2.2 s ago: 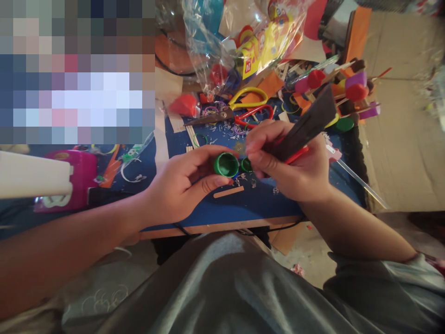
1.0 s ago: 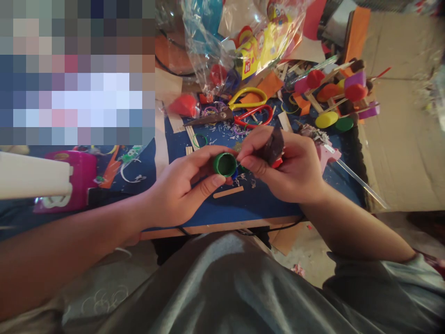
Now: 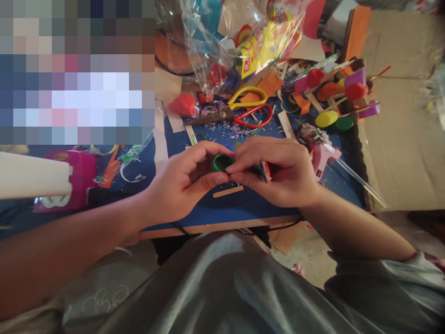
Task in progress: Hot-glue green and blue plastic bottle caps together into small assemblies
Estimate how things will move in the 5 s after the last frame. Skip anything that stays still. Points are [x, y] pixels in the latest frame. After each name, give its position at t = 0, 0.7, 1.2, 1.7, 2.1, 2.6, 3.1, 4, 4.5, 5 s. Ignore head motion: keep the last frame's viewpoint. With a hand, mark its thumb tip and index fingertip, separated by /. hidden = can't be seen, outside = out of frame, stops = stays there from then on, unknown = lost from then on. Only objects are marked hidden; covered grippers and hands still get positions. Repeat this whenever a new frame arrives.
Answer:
red utility knife: [265, 171] [269, 168] [277, 164] [296, 132] [294, 147] [268, 170] [294, 130] [305, 133] [266, 169] [279, 165]
left hand: [235, 185]/[234, 160] [236, 180]/[236, 161] [236, 183]/[235, 167] [235, 164]/[239, 156] [237, 170]/[243, 155] [240, 185]/[235, 164] [236, 174]/[244, 158] [239, 178]/[239, 157] [239, 188]/[238, 160] [240, 182]/[237, 170]
right hand: [231, 180]/[232, 184] [231, 181]/[230, 171] [229, 180]/[240, 186] [238, 159]/[246, 155] [240, 166]/[233, 151] [234, 171]/[233, 177] [251, 138]/[248, 138] [245, 145]/[244, 146] [231, 176]/[231, 181] [229, 177]/[235, 180]

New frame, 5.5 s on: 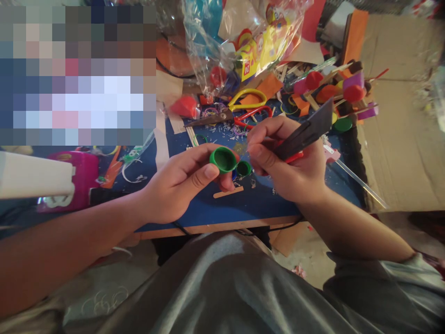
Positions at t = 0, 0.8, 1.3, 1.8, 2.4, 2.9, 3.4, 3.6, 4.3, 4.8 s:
green bottle cap: [223, 160] [223, 163] [223, 159] [223, 160] [220, 158] [209, 145] [206, 140] [204, 145] [198, 167] [202, 174]
green bottle cap: [243, 169] [243, 169] [243, 169] [243, 169] [243, 169] [243, 169] [243, 169] [243, 169] [230, 162] [230, 167]
red utility knife: [302, 135] [270, 170] [317, 135] [270, 172] [282, 170] [280, 134] [267, 150] [267, 151] [266, 157] [266, 157]
left hand: [225, 174]/[234, 172] [239, 176]/[231, 158] [229, 164]/[235, 153] [239, 168]/[236, 156] [233, 162]/[228, 150] [214, 137]/[218, 136] [206, 129]/[211, 132] [205, 141]/[207, 138] [239, 173]/[224, 161] [236, 164]/[224, 170]
right hand: [240, 150]/[249, 151] [229, 175]/[234, 184] [249, 139]/[249, 144] [230, 177]/[227, 176] [240, 164]/[246, 179] [259, 153]/[255, 126] [267, 157]/[256, 132] [247, 162]/[236, 155] [236, 149]/[231, 155] [231, 152]/[226, 159]

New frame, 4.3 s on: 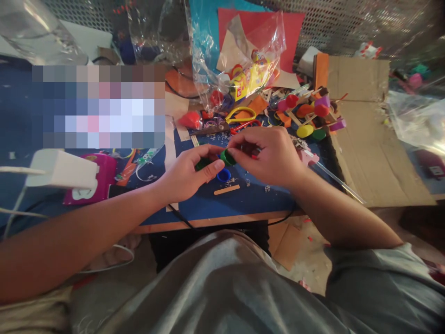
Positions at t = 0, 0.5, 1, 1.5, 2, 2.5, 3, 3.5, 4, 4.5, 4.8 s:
green bottle cap: [203, 164] [206, 168] [210, 173] [208, 165] [206, 157] [205, 157] [206, 163] [207, 165] [208, 166] [203, 158] [205, 159]
green bottle cap: [228, 157] [226, 159] [223, 162] [217, 149] [221, 155] [221, 152] [223, 160] [225, 156] [225, 162] [217, 154] [218, 155]
left hand: [235, 166]/[223, 161] [232, 155]/[223, 167] [227, 147]/[226, 171] [218, 139]/[222, 149] [226, 162]/[224, 149] [228, 161]/[220, 145] [232, 172]/[222, 153] [228, 164]/[227, 153] [230, 175]/[228, 153] [225, 162]/[214, 148] [220, 163]/[218, 150]
right hand: [233, 150]/[229, 155] [229, 151]/[225, 157] [237, 146]/[235, 158] [217, 163]/[211, 148] [219, 166]/[222, 166] [223, 173]/[215, 156] [225, 175]/[229, 173] [239, 163]/[241, 169] [225, 156]/[227, 160] [251, 134]/[254, 159] [301, 148]/[314, 156]

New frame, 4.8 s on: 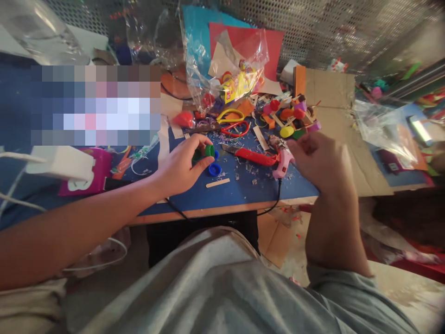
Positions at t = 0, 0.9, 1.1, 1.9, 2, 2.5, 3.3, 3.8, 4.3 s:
green bottle cap: [197, 155] hidden hidden [195, 145] [201, 151] [203, 163] hidden hidden hidden
green bottle cap: [209, 151] [202, 147] [202, 148] [201, 145] [200, 145] [199, 142] [196, 130] [198, 133] [200, 134]
pink hot glue gun: [282, 159] [327, 126] [327, 99] [248, 125] [241, 131] [230, 148] [246, 135] stops
left hand: [211, 158]/[210, 147] [198, 149]/[204, 143] [199, 150]/[204, 144] [209, 151]/[195, 132] [214, 158]/[203, 128] [223, 170]/[218, 129] [204, 142]/[199, 122] [207, 148]/[201, 122] [208, 153]/[201, 124]
right hand: [281, 145]/[292, 153] [322, 143]/[308, 143] [299, 134]/[298, 118] [229, 141]/[236, 141] [223, 154]/[232, 151] [215, 166]/[219, 161] [231, 148]/[230, 158] [224, 163]/[223, 148] [224, 161]/[225, 152]

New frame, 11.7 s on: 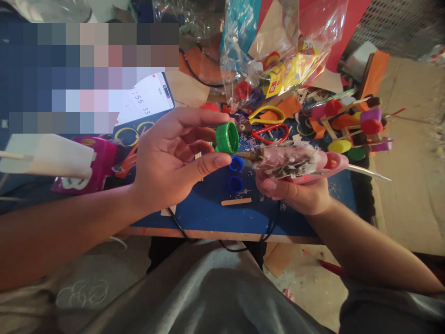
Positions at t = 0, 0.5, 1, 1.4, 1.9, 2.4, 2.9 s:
left hand: [229, 176]/[222, 120] [227, 173]/[222, 120] [222, 196]/[218, 122] [225, 166]/[221, 113] [225, 171]/[217, 114] [283, 165]/[268, 91] [229, 170]/[221, 116]
right hand: [255, 186]/[267, 194] [258, 188]/[264, 192] [257, 191]/[268, 190] [255, 189]/[267, 190] [258, 187]/[260, 185] [260, 179]/[255, 168] [261, 178]/[255, 162]

